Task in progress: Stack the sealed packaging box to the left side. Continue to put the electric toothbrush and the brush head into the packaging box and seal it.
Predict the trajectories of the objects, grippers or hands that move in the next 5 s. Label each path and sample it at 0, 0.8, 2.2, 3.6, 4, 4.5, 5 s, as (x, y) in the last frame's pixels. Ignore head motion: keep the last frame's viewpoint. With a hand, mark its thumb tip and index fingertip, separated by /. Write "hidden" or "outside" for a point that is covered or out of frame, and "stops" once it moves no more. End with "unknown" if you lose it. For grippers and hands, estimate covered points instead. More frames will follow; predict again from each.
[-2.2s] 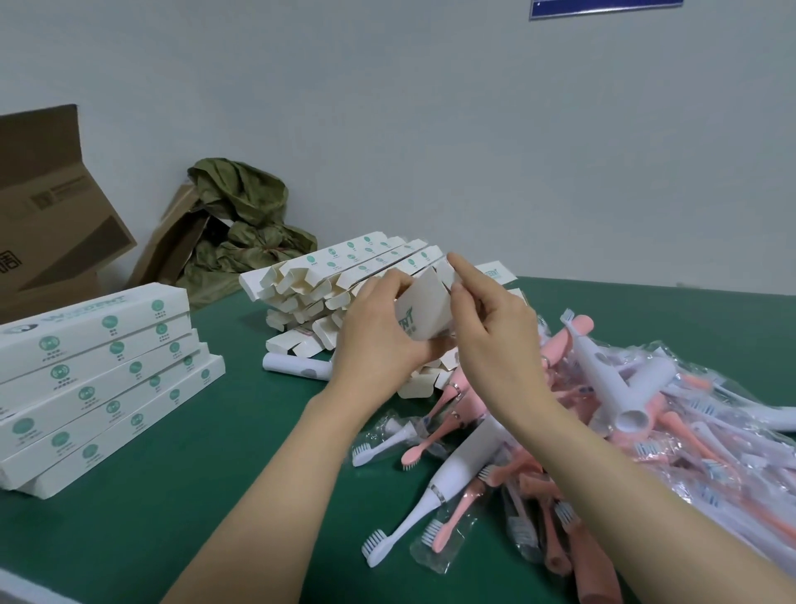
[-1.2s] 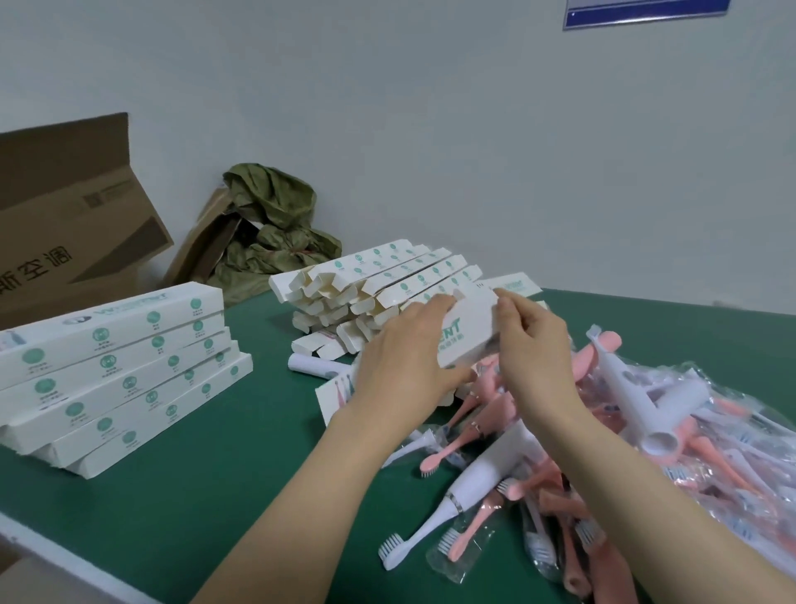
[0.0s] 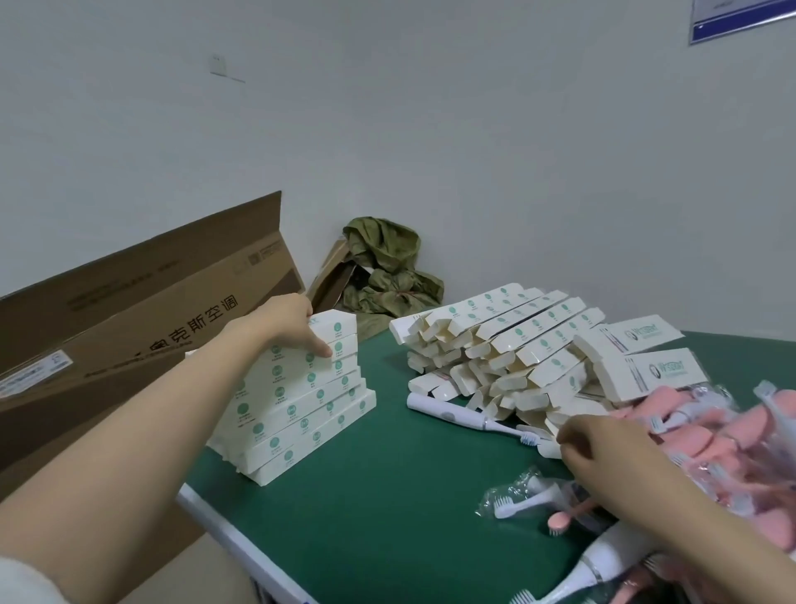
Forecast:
white Wisdent toothbrush box: (280, 342) (358, 324) stops
white Wisdent toothbrush box: (652, 372) (652, 370) (689, 280) (652, 269) (674, 313) (662, 323) (676, 333)
left hand: (329, 352)/(310, 328) (652, 392)/(623, 362) (713, 312)/(707, 259) (647, 218)/(591, 188) (602, 292)/(576, 252) (681, 357)/(719, 279) (716, 291)/(712, 310)
right hand: (564, 439)/(550, 441) (709, 404)/(704, 413) (756, 242)/(694, 236) (685, 310)/(644, 350) (738, 300)/(742, 316) (747, 292)/(708, 314) (728, 292)/(694, 317)

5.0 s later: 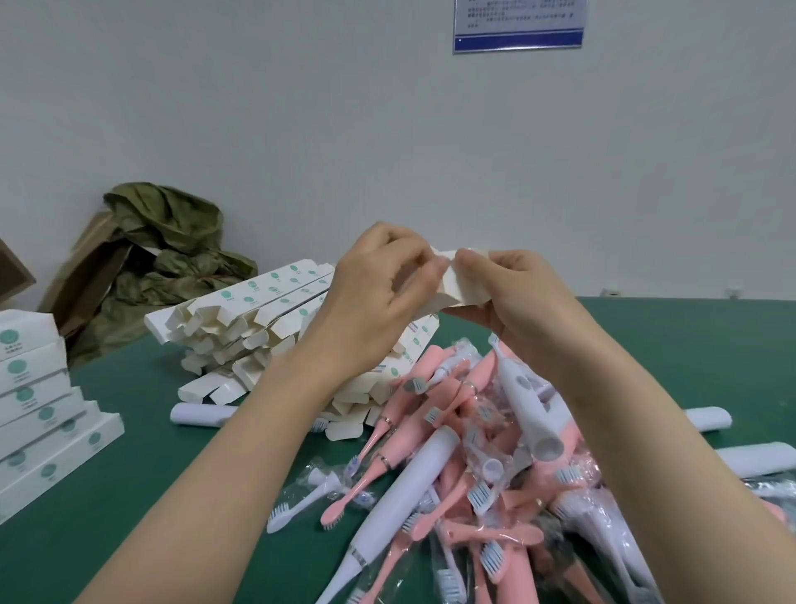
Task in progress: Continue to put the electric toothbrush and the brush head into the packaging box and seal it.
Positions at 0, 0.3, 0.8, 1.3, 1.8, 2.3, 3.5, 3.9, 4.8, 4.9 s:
white Wisdent toothbrush box: (404, 299) (396, 303) (337, 308) (327, 302) (266, 338) (324, 336) (298, 335) (300, 342) (366, 394) (369, 397)
pink electric toothbrush: (479, 374) (479, 374) (479, 374) (481, 344) (528, 266) (473, 259) hidden hidden hidden hidden
pink brush head in wrapper: hidden hidden hidden hidden hidden hidden hidden (467, 380) (461, 292) (454, 299)
left hand: (440, 254)/(441, 274) (455, 321)/(452, 262) (409, 290)/(408, 244) (399, 282)/(398, 240) (382, 312)/(381, 278) (410, 322)/(405, 284) (363, 256)/(346, 220) (371, 265)/(356, 228) (453, 360)/(451, 320) (456, 366)/(453, 323)
right hand: (454, 256)/(432, 282) (457, 256)/(431, 281) (505, 333)/(492, 324) (498, 309)/(501, 313) (580, 207)/(574, 200) (558, 227)/(557, 225) (415, 402)/(379, 399) (468, 376)/(464, 377) (496, 273)/(480, 267) (477, 289)/(462, 282)

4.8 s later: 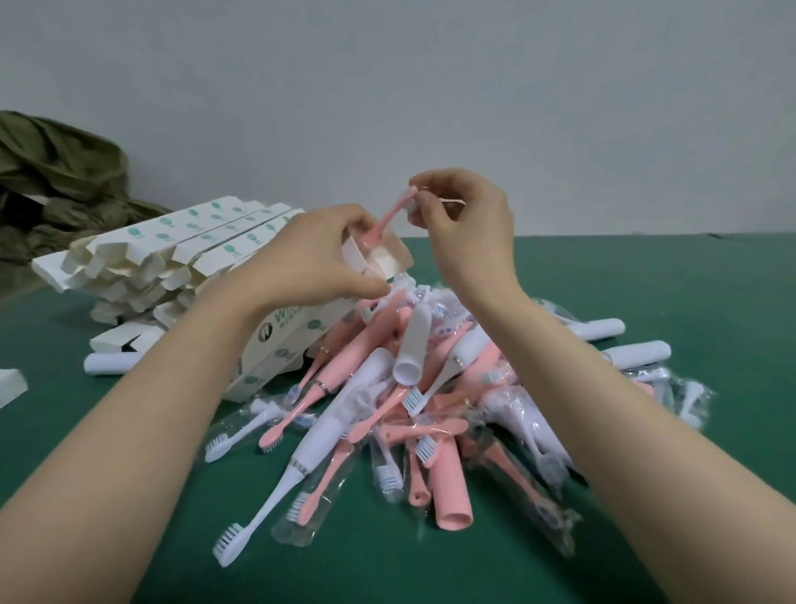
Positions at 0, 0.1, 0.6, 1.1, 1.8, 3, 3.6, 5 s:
white Wisdent toothbrush box: (301, 321) (305, 326) (290, 319) (267, 305) (273, 302) (297, 274) (290, 266) (258, 253)
pink brush head in wrapper: hidden hidden hidden hidden (397, 292) (372, 192) (339, 226) hidden
left hand: (387, 284)/(383, 244) (390, 289)/(386, 248) (381, 283)/(380, 246) (347, 238)/(329, 193) (354, 241)/(338, 195) (381, 262)/(370, 208) (364, 269)/(348, 194) (335, 239)/(303, 211)
right hand: (426, 194)/(410, 187) (408, 211)/(392, 204) (375, 245)/(362, 266) (444, 318)/(430, 309) (409, 279)/(393, 277) (399, 176)/(399, 181) (327, 224)/(313, 211) (326, 216)/(303, 243)

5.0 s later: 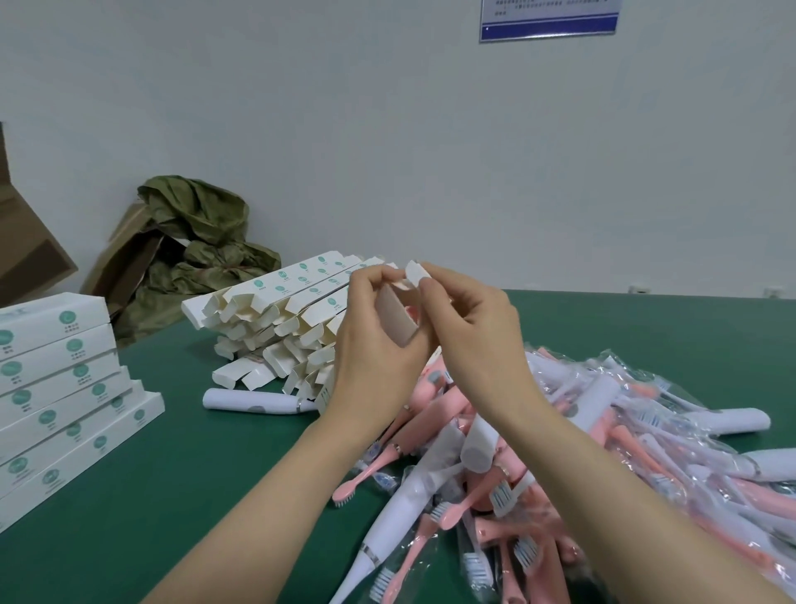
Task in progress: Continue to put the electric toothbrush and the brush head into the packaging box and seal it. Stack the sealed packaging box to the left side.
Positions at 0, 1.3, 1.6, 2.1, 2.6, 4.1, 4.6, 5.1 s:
white Wisdent toothbrush box: (383, 336) (357, 313) (136, 461) (82, 495) (103, 486) stops
white Wisdent toothbrush box: (434, 309) (434, 309) (434, 309) (434, 309) (443, 304) (344, 306) (338, 335) (332, 324)
left hand: (435, 307)/(409, 281) (420, 311)/(384, 256) (244, 426)/(196, 377) (211, 447)/(159, 431) (442, 320)/(428, 288) (445, 285)/(424, 245) (443, 295)/(407, 247) (411, 281)/(382, 229)
right hand: (429, 285)/(406, 310) (441, 258)/(420, 227) (432, 335)/(420, 341) (454, 378)/(458, 386) (477, 375)/(482, 393) (461, 226)/(423, 210) (417, 274)/(391, 233) (396, 278)/(373, 236)

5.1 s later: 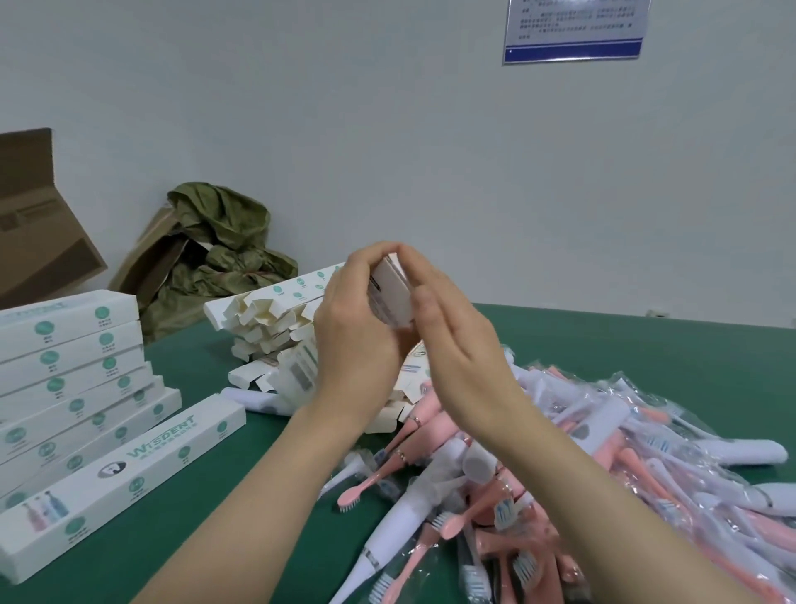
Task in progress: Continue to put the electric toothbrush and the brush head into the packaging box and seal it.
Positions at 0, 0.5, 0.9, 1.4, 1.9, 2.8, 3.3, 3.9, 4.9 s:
white Wisdent toothbrush box: (348, 330) (368, 290) (384, 305) (393, 321) (375, 344) (362, 353) (336, 372) (331, 372) (347, 362)
white electric toothbrush: (480, 462) (480, 462) (480, 462) (480, 462) (480, 462) (480, 462) (485, 451) (530, 255) (402, 353)
left hand: (426, 293)/(401, 242) (355, 233)/(308, 215) (251, 237)/(265, 249) (366, 281)/(356, 246) (435, 315)/(446, 313) (453, 352)/(437, 299) (419, 348)/(408, 318) (416, 361)/(390, 306) (420, 337)/(391, 293)
right hand: (412, 289)/(392, 249) (420, 323)/(418, 357) (455, 296)/(444, 306) (456, 274)/(465, 291) (443, 277)/(423, 305) (440, 287)/(418, 300) (516, 429)/(460, 432) (541, 233)/(542, 227) (404, 327)/(401, 312)

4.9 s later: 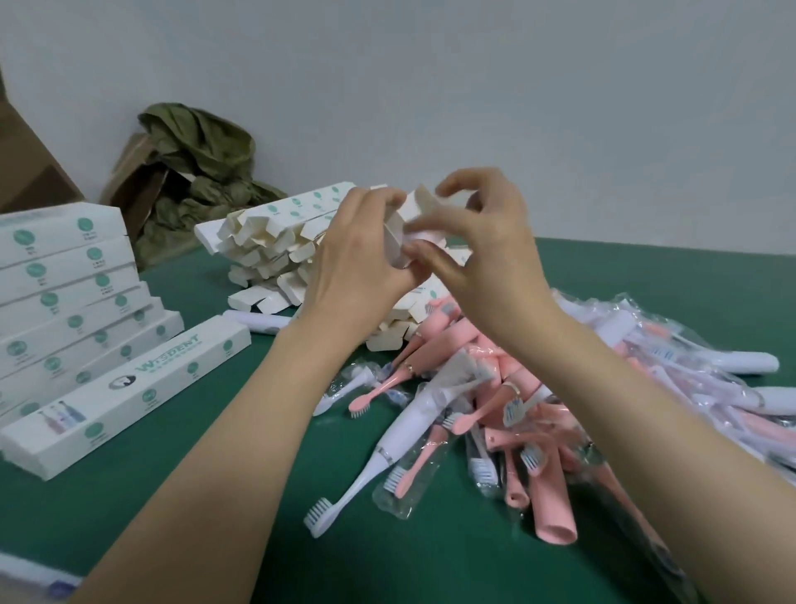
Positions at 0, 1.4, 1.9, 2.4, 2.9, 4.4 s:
white Wisdent toothbrush box: (354, 268) (341, 259) (327, 255) (305, 263) (313, 270) (359, 275)
white electric toothbrush: (420, 239) hidden hidden (359, 240) (361, 248) hidden
white brush head in wrapper: (342, 390) (407, 196) (373, 198) hidden hidden hidden
white brush head in wrapper: (392, 392) (392, 392) (392, 392) (392, 392) (352, 380) (417, 223)
left hand: (429, 247)/(397, 201) (412, 252)/(387, 196) (398, 242)/(367, 179) (386, 240)/(353, 188) (383, 251)/(360, 197) (430, 267)/(399, 180)
right hand: (413, 234)/(409, 219) (394, 215)/(393, 219) (391, 198)/(394, 181) (390, 275)/(379, 248) (328, 368)/(372, 373) (410, 231)/(413, 183)

